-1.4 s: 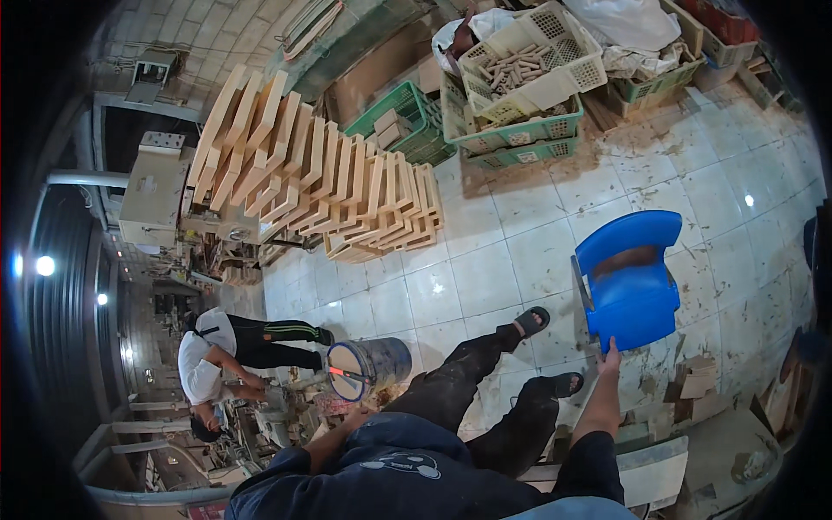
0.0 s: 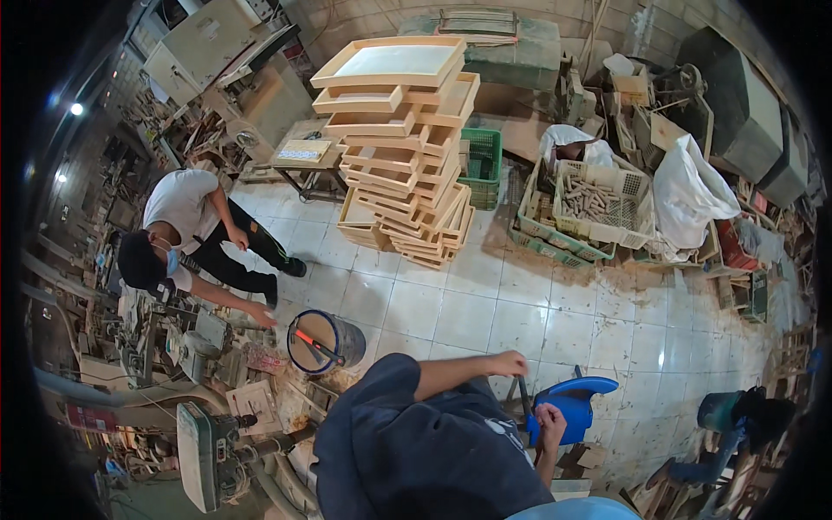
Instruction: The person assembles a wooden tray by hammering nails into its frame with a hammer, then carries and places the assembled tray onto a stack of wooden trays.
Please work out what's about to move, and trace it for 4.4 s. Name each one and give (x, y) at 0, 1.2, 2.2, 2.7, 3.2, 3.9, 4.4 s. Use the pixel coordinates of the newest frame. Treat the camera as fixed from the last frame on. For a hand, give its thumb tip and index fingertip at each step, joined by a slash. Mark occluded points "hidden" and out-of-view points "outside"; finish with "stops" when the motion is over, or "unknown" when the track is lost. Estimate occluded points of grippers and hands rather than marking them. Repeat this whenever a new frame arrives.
left hand: (526, 373)/(524, 375) (555, 412)/(554, 415) (551, 413)/(552, 413) (541, 405)/(542, 403) (526, 409)/(526, 408) (494, 416)/(495, 416) (424, 365)/(426, 367)
right hand: (542, 408)/(540, 407) (556, 429)/(552, 404) (568, 428)/(550, 413) (567, 413)/(542, 408) (552, 418)/(524, 411) (524, 424)/(494, 417) (455, 374)/(424, 367)

